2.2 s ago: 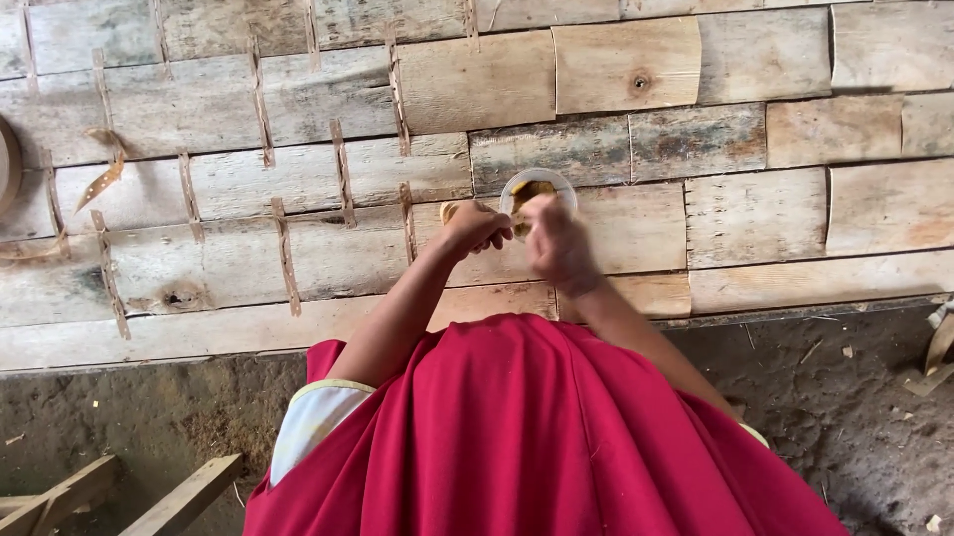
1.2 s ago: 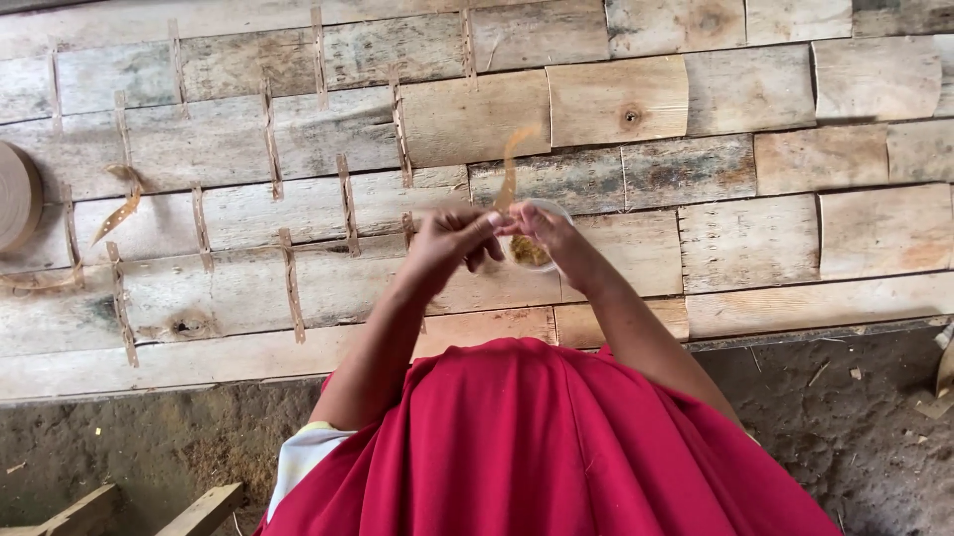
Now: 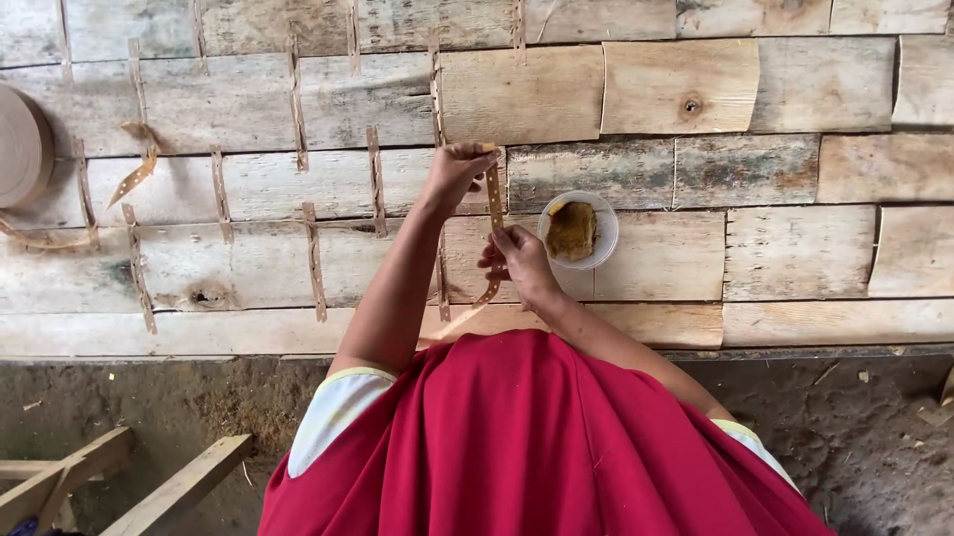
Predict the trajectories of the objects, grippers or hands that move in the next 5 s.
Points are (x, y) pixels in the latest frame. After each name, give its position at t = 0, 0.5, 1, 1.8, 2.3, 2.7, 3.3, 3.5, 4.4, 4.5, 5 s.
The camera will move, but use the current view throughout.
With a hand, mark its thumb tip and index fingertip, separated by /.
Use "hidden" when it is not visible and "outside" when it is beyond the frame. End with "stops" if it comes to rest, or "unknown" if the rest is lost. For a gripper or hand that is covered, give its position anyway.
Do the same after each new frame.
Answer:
perforated brown paper tape strip: (496, 217) (506, 223) (511, 228) (511, 236) (512, 236) (515, 238) (492, 299) (493, 299) (494, 298) (495, 298) (537, 179)
left hand: (495, 158)/(492, 156) (509, 150)/(502, 143) (507, 152)/(502, 144) (516, 178)/(520, 153) (518, 193)/(518, 158) (519, 211)/(524, 161) (517, 219)/(521, 181) (518, 229)/(520, 181) (515, 240)/(520, 180) (515, 240)/(520, 181) (521, 225)/(512, 180)
right hand: (496, 228)/(492, 239) (505, 236)/(504, 253) (513, 240)/(508, 248) (512, 239)/(509, 247) (510, 240)/(506, 249) (510, 238)/(506, 248) (512, 238)/(508, 250) (511, 237)/(507, 247) (510, 236)/(507, 248) (509, 237)/(507, 249) (550, 84)/(586, 67)

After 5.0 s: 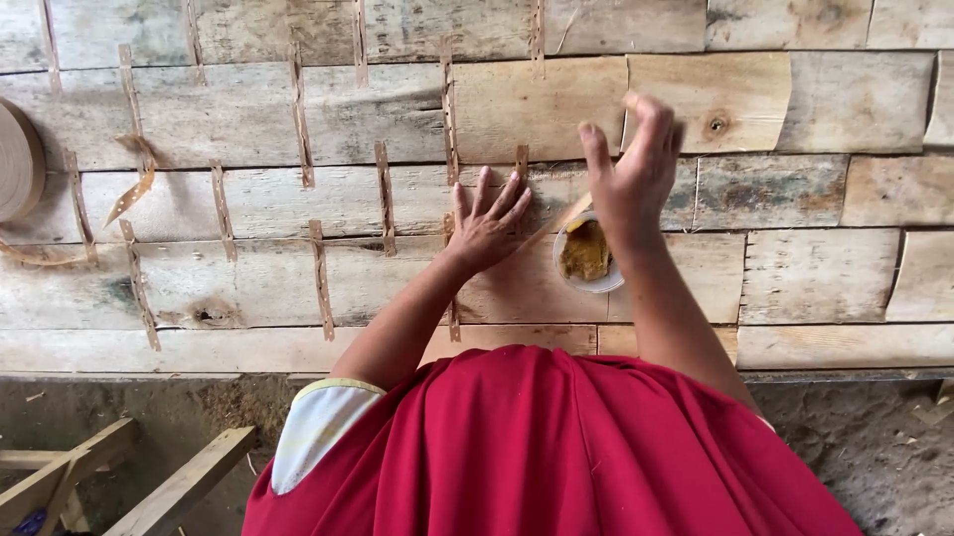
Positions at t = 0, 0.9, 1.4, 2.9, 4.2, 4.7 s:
perforated brown paper tape strip: (563, 219) (551, 203) (552, 201) (540, 241) (644, 242) (634, 167)
left hand: (534, 240)/(526, 190) (526, 251)/(533, 189) (527, 240)/(532, 191) (524, 247)/(507, 175) (580, 156)/(594, 112) (578, 150)/(598, 98)
right hand: (584, 119)/(625, 98) (515, 159)/(540, 110) (518, 159)/(540, 107) (535, 213)/(537, 165) (713, 172)/(745, 172) (689, 114)/(715, 108)

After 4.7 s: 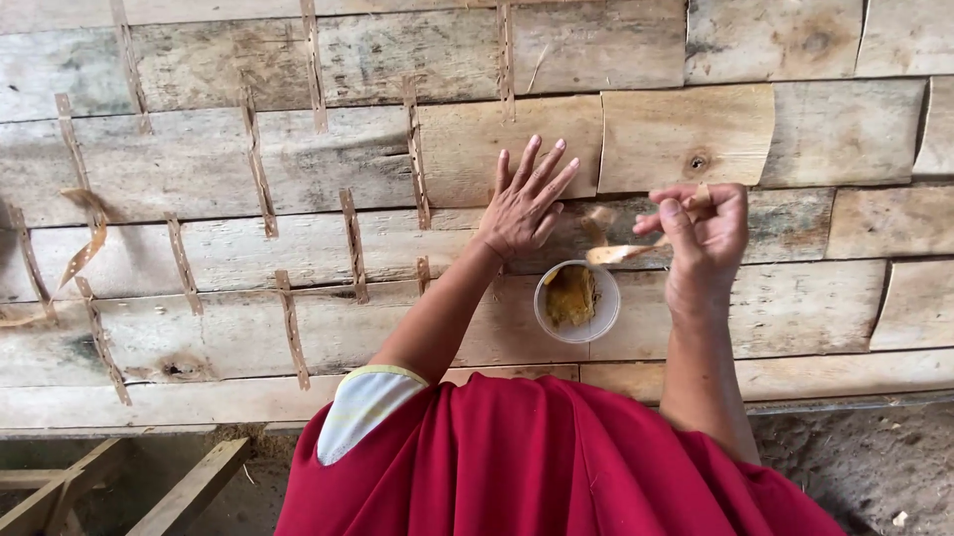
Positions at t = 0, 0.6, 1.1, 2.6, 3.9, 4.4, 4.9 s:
clear plastic cup with yellow sponge: (577, 301) (577, 301) (577, 301) (577, 301) (577, 301) (577, 301) (564, 337)
perforated brown paper tape strip: (611, 253) (591, 258) (595, 271) (627, 333) (572, 314) (584, 407) (627, 343)
left hand: (556, 210)/(575, 161) (555, 143)/(552, 103) (511, 135)/(507, 90) (559, 358)/(565, 361) (546, 370)/(538, 319) (590, 465)/(589, 440) (617, 394)/(590, 323)
right hand: (666, 204)/(692, 200) (633, 214)/(661, 207) (632, 228)/(657, 221) (703, 314)/(704, 301) (552, 336)/(550, 301) (613, 402)/(572, 404) (650, 359)/(642, 370)

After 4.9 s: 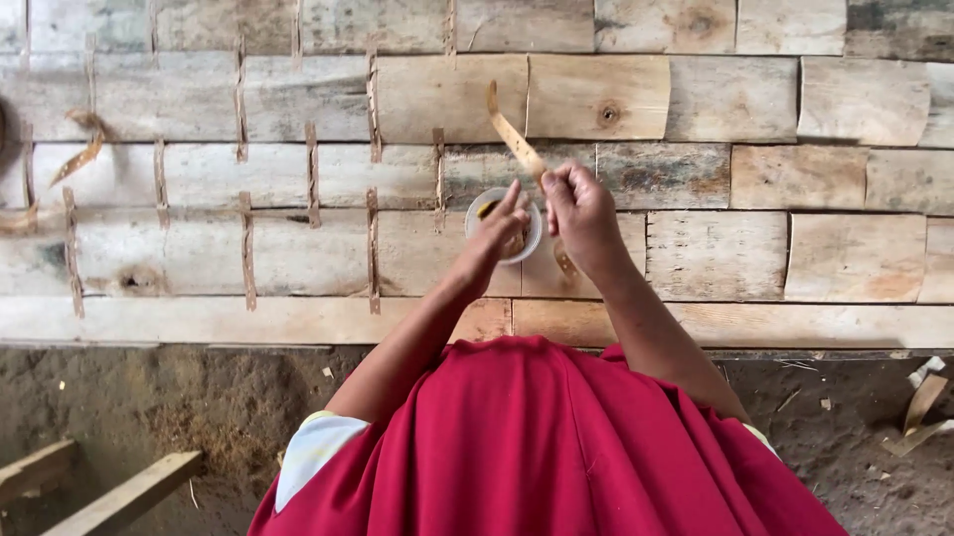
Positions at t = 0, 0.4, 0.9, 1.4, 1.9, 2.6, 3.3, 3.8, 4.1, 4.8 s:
perforated brown paper tape strip: (531, 161) (542, 140) (587, 77) (581, 64) (576, 72) (577, 80) (573, 88) (575, 92) (579, 94) (580, 109)
left hand: (526, 211)/(513, 179) (521, 82)/(535, 84) outside outside outside (578, 19)/outside (575, 49)/(586, 8) (582, 67)/(583, 32) (582, 74)/(584, 34) (515, 119)/(508, 114)
right hand: (551, 173)/(548, 193) (561, 176)/(559, 191) (602, 121)/(598, 129) (593, 83)/(590, 91) (583, 83)/(582, 90) (579, 94)/(581, 101) (576, 106)/(578, 109) (577, 103)/(579, 108) (579, 96)/(582, 108) (640, 120)/(658, 106)

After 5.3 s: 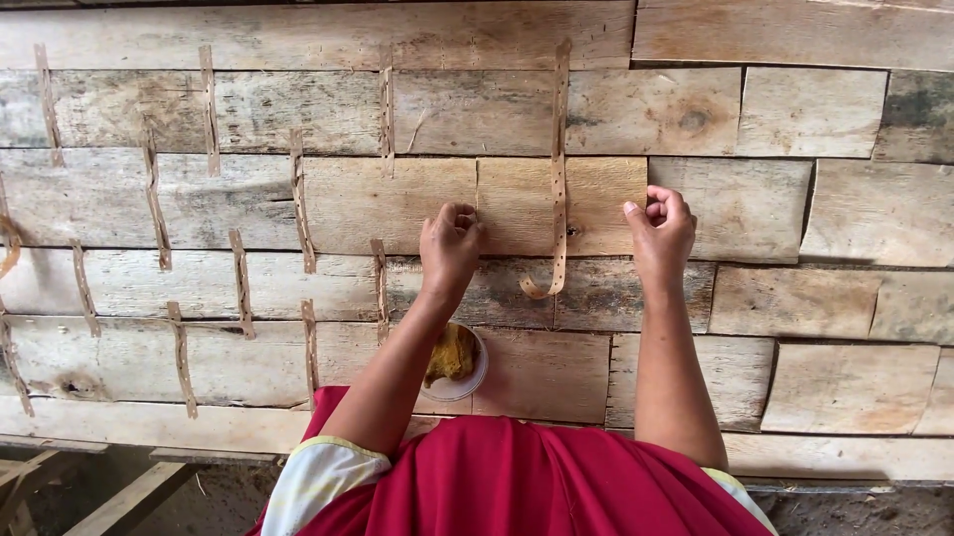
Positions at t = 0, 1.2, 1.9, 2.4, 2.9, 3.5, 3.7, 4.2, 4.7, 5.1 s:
perforated brown paper tape strip: (559, 186) (557, 217) (556, 217) (553, 207) (689, 126) (667, 17) outside (652, 67) (589, 215) (456, 384)
left hand: (483, 228)/(474, 218) (562, 153)/(566, 116) (568, 171)/(565, 115) (567, 173)/(571, 114) (561, 169)/(569, 106) (569, 168)/(550, 92) (570, 161)/(552, 89) (565, 181)/(553, 69) (575, 225)/(570, 151) (422, 382)/(415, 365)
right hand: (624, 212)/(646, 196) (560, 265)/(577, 255) (556, 263)/(566, 251) (532, 248)/(539, 239) (654, 130)/(652, 124) (549, 51)/(619, 8) (561, 17)/outside (564, 114)/(613, 81) (539, 303)/(570, 300) (465, 426)/(476, 408)

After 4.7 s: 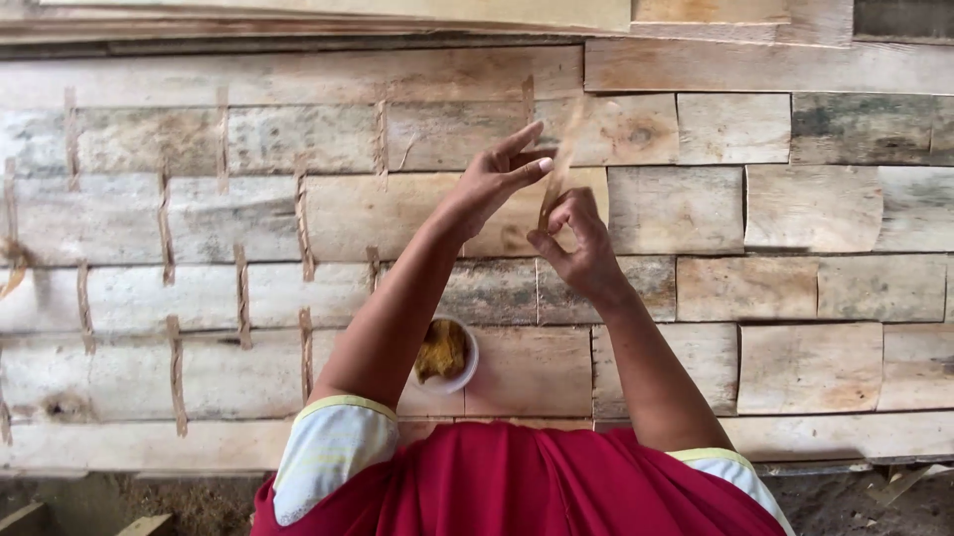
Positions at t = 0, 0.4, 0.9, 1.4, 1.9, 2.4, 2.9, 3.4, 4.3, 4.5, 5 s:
clear plastic cup with yellow sponge: (443, 354) (443, 354) (443, 354) (443, 354) (443, 354) (443, 354) (418, 338) (358, 335) (326, 334) stops
perforated brown paper tape strip: (559, 167) (449, 346) (424, 357) (405, 350) (271, 385) (409, 378) (441, 369) (437, 360) (428, 355) (429, 349) (430, 363)
left hand: (549, 165)/(540, 120) (427, 322)/(420, 309) (379, 348)/(380, 344) (381, 346)/(382, 350) (266, 386)/(266, 392) (384, 351)/(364, 314) (409, 394)/(411, 338) (343, 389)/(361, 342) (413, 298)/(418, 301) (424, 283)/(424, 277) (426, 298)/(420, 293)
right hand: (526, 236)/(551, 233) (466, 372)/(476, 348) (459, 350)/(449, 336) (406, 384)/(413, 347) (421, 380)/(429, 347) (414, 384)/(418, 392) (440, 350)/(441, 355) (446, 377)/(448, 382) (431, 384)/(431, 376) (431, 393)/(429, 395) (426, 401)/(426, 405)

